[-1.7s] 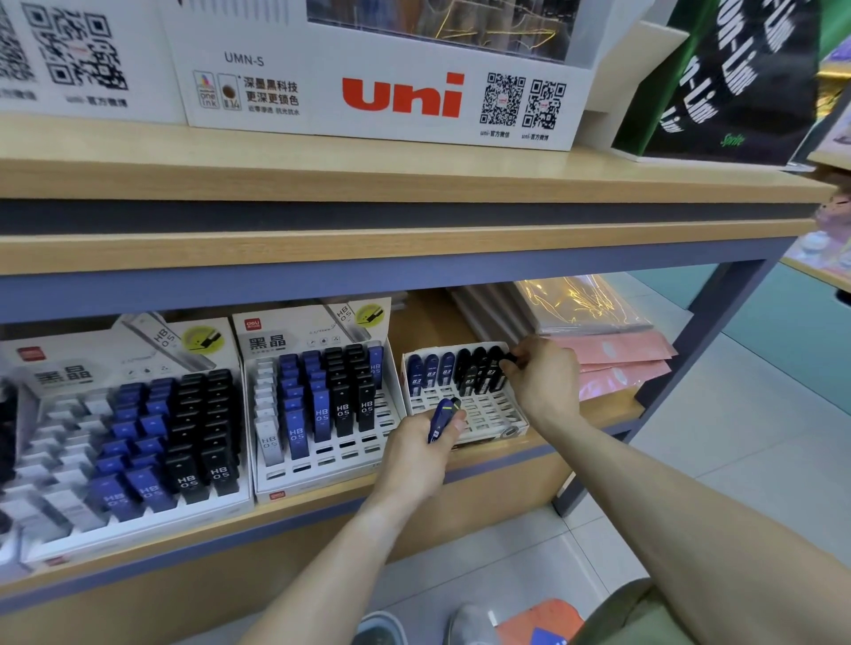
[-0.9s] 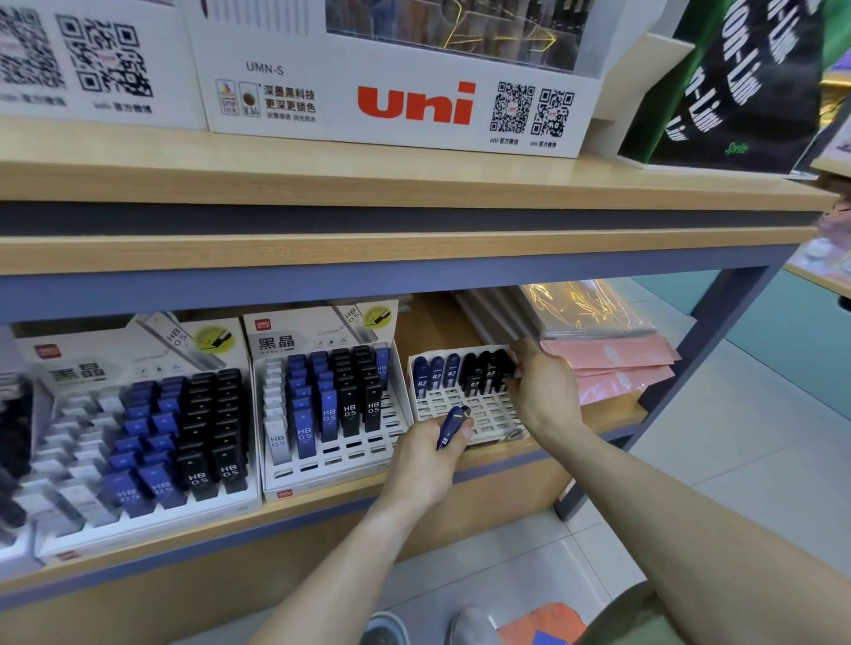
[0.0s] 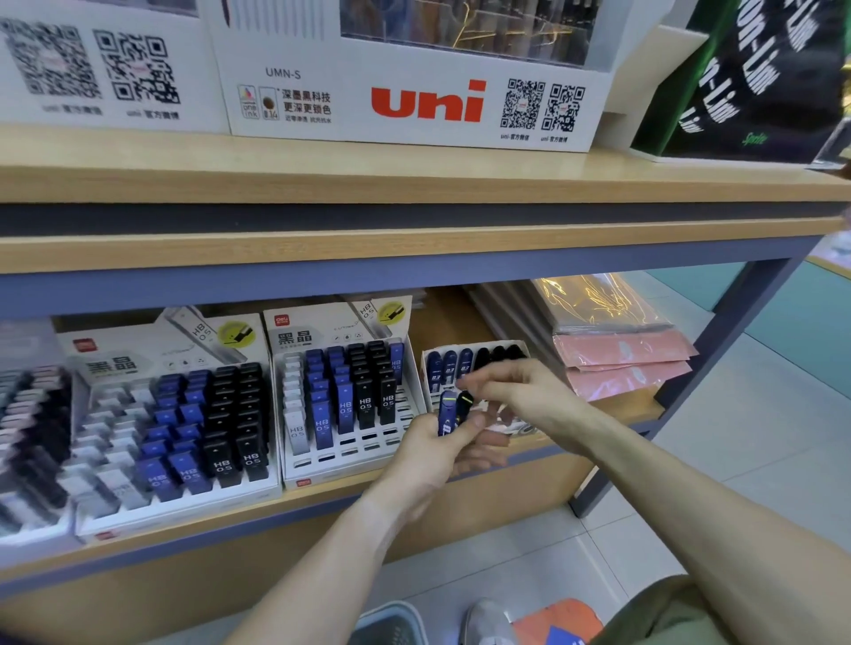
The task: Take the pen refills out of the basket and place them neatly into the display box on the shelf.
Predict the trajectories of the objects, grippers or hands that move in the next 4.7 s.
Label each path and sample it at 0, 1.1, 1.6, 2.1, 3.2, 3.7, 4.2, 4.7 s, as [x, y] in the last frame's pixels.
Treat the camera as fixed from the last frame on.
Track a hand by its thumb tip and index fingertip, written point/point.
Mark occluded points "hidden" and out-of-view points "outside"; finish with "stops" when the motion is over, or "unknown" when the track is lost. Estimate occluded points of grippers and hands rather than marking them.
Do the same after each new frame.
black rounded refill case: [463, 407] [471, 377] [504, 372] [493, 378] hidden hidden hidden hidden
blue rounded refill case: [447, 414] [426, 412] [454, 430] [456, 435] [458, 407] [454, 401] [461, 400] [460, 377]
left hand: [481, 417]/[494, 423] [460, 405]/[464, 407] [465, 427]/[452, 400] [464, 430]/[454, 431] [437, 408]/[461, 409] [459, 437]/[445, 409] [472, 422]/[449, 393] [445, 458]/[455, 431]
right hand: [472, 390]/[460, 389] [487, 353]/[508, 353] [505, 360]/[519, 357] [496, 366]/[504, 359] [468, 391]/[470, 369] [474, 390]/[468, 370] [467, 368]/[480, 363] [466, 357]/[471, 356]

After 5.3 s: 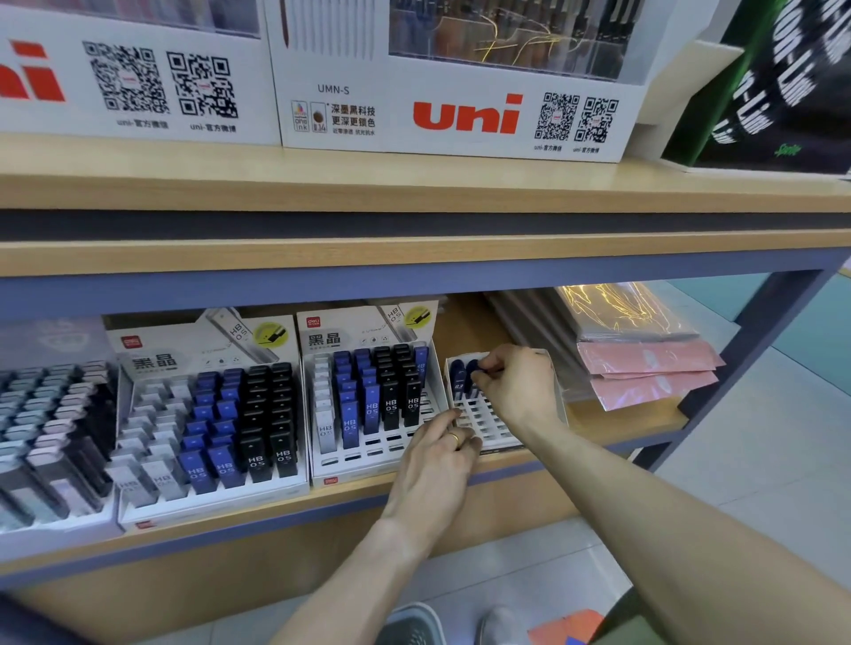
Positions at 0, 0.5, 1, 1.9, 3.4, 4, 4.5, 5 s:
blue rounded refill case: hidden hidden hidden hidden outside [324, 634] [352, 644] [360, 558]
blue rounded refill case: hidden hidden hidden hidden outside outside [366, 644] [377, 582]
black rectangular HB refill case: hidden hidden hidden hidden outside outside outside [345, 638]
left hand: [454, 470]/[469, 451] [454, 467]/[474, 436] outside/[347, 635] outside outside outside/[361, 624] outside [385, 629]/outside
right hand: [480, 370]/[484, 370] [482, 388]/[481, 369] outside outside outside outside [382, 598]/[367, 584] [344, 583]/[329, 581]

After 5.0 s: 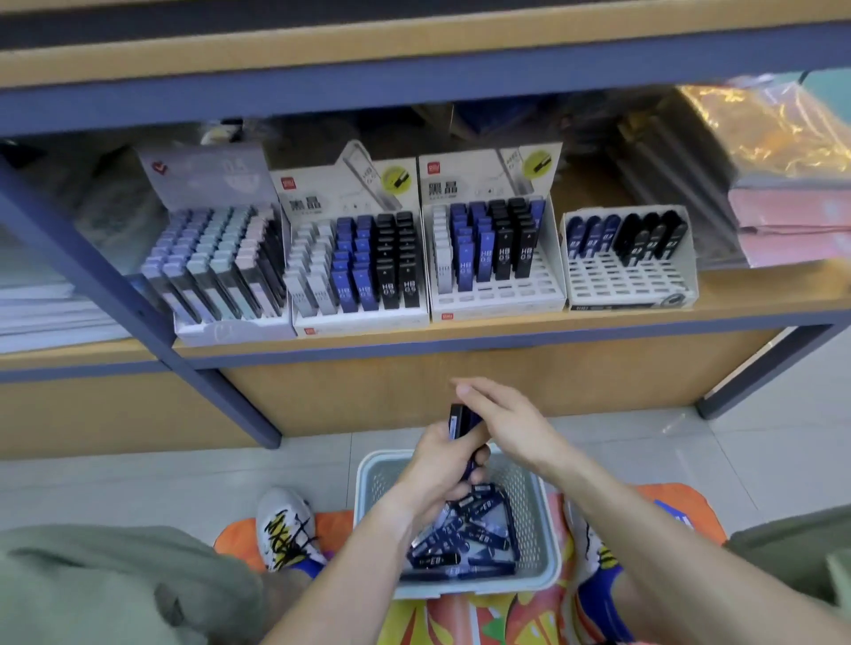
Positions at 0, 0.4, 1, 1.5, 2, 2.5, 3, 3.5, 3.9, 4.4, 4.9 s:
blue rounded refill case: [478, 359] [499, 245] [536, 228] [542, 209] [540, 220] [601, 208] [658, 213] [639, 219] [640, 222] [628, 222] [627, 221]
blue rounded refill case: [487, 392] [498, 347] [518, 264] [520, 237] [523, 250] [545, 253] [608, 209] [605, 229] [602, 232] [597, 234] [583, 236]
black rounded refill case: hidden [480, 249] [481, 241] [482, 236] [482, 242] [496, 235] [584, 172] [601, 194] [600, 197] [599, 198] [590, 193]
black rectangular HB refill case: [460, 426] [463, 247] [475, 246] [466, 238] [467, 242] [481, 235] [572, 180] [591, 200] [590, 203] [590, 203] [580, 198]
left hand: [492, 426]/[485, 442] [534, 253]/[515, 276] [517, 229]/[531, 270] [533, 233]/[530, 257] [532, 239]/[511, 254] [539, 240]/[527, 238] [611, 191]/[602, 171] [610, 218]/[604, 203] [608, 219]/[602, 203] [604, 220]/[596, 196] [592, 216]/[585, 206]
right hand: [461, 385]/[447, 387] [499, 220]/[497, 218] [559, 226]/[553, 211] [561, 231]/[558, 217] [539, 256]/[537, 250] [596, 238]/[600, 198] [659, 215]/[666, 199] [636, 232]/[636, 219] [638, 228]/[634, 217] [632, 218]/[622, 218] [634, 221]/[630, 214]

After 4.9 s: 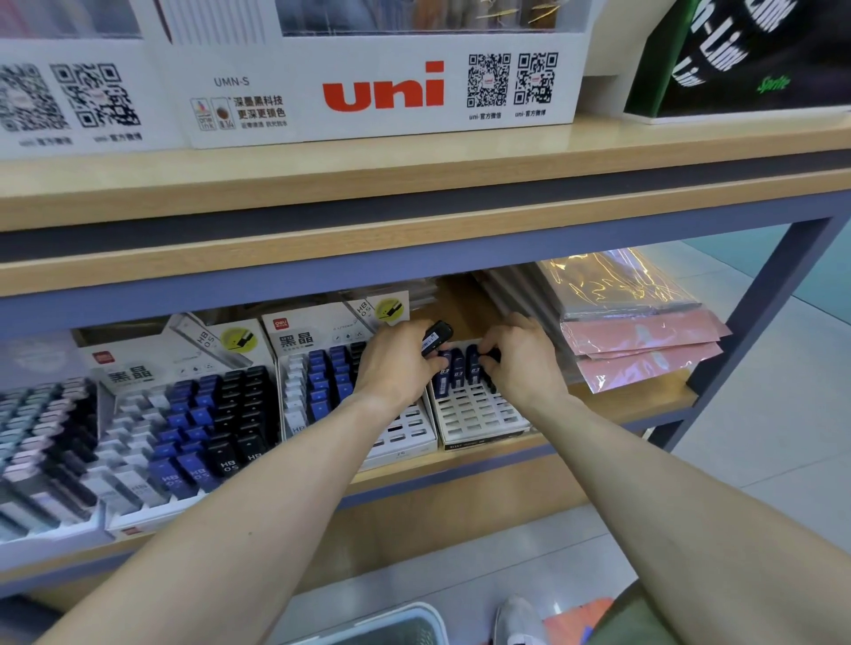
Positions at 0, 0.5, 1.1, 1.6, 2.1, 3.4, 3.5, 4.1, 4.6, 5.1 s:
blue rounded refill case: [443, 375] [445, 376] [443, 380] [442, 380] [456, 365] [426, 396] [435, 405] [460, 370] stops
black rounded refill case: [441, 334] [442, 333] [446, 348] [448, 348] [445, 346] [376, 378] [389, 379] [401, 388] [447, 429] [446, 432]
black rectangular HB refill case: [433, 339] [434, 339] [436, 354] [438, 353] [432, 348] [365, 381] [379, 384] [393, 394] [438, 436] [438, 439]
left hand: [447, 356]/[440, 346] [447, 355]/[440, 346] [445, 362]/[431, 363] [444, 360]/[437, 358] [471, 364]/[461, 362] [423, 385]/[422, 385] [432, 389]/[436, 391] [424, 397]/[430, 400] [449, 438]/[437, 459] [448, 446]/[431, 461]
right hand: [488, 354]/[484, 348] [462, 379]/[455, 380] [449, 414]/[452, 391] [450, 415]/[451, 389] [472, 392]/[464, 384] [435, 376]/[433, 369] [435, 374]/[428, 351] [474, 358]/[471, 348] [473, 375]/[465, 368] [471, 360]/[459, 356]

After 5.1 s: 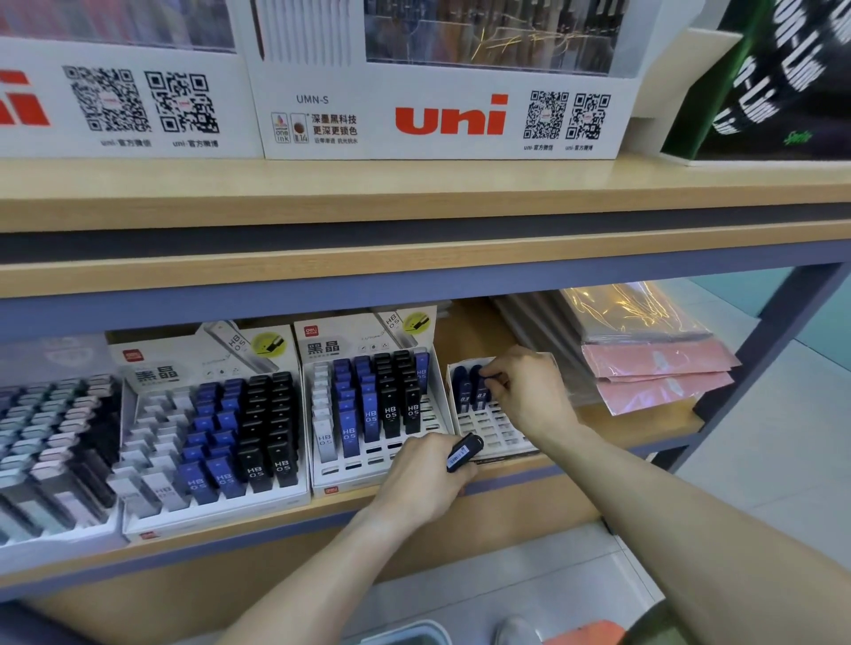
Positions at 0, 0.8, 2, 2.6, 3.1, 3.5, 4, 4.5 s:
black rounded refill case: [469, 447] [475, 428] [542, 382] [538, 383] hidden hidden hidden [544, 383]
black rectangular HB refill case: [461, 453] [431, 461] [470, 424] [470, 440] [448, 426] [399, 419] [370, 423] [397, 463]
left hand: [471, 461]/[454, 476] [476, 451]/[486, 455] [482, 417]/[487, 428] [490, 409]/[492, 415] [470, 434]/[477, 444] [358, 417]/[369, 421] [362, 431]/[350, 412] [402, 448]/[399, 433]
right hand: [493, 376]/[481, 372] [492, 422]/[487, 401] [554, 388]/[548, 376] [558, 394]/[541, 373] [455, 396]/[450, 375] [415, 429]/[418, 409] [405, 433]/[412, 419] [398, 437]/[393, 420]

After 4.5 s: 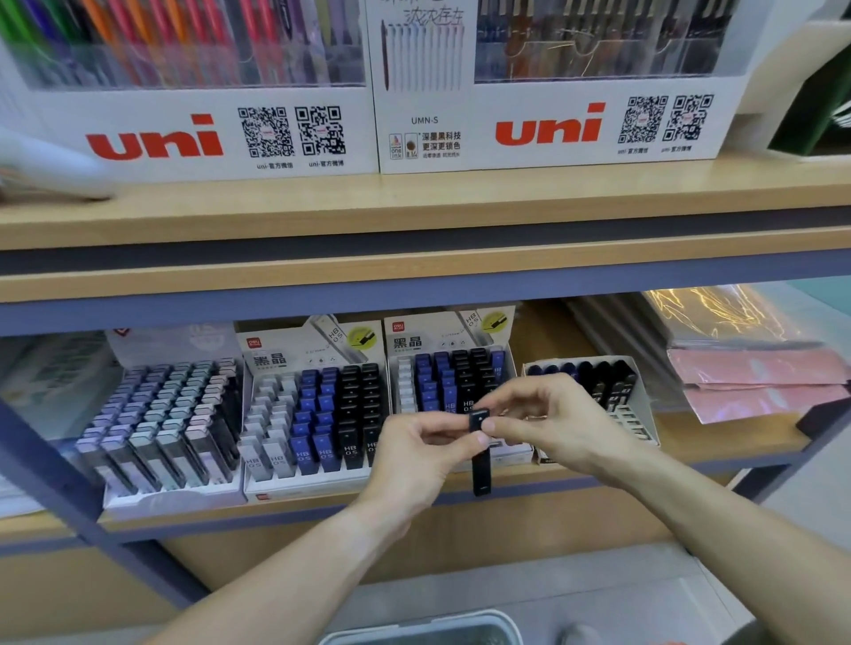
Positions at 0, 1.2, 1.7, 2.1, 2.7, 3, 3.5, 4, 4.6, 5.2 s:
black rectangular HB refill case: [480, 452] [477, 416] stops
left hand: [488, 437]/[486, 423] [475, 487]/[466, 425] [478, 485]/[462, 425] [481, 482]/[461, 424] [455, 603]/[457, 567] outside outside outside outside outside
right hand: [484, 426]/[479, 411] [483, 405]/[480, 395] [481, 405]/[479, 395] [481, 410]/[477, 394] [465, 627]/[464, 609] outside outside outside outside outside

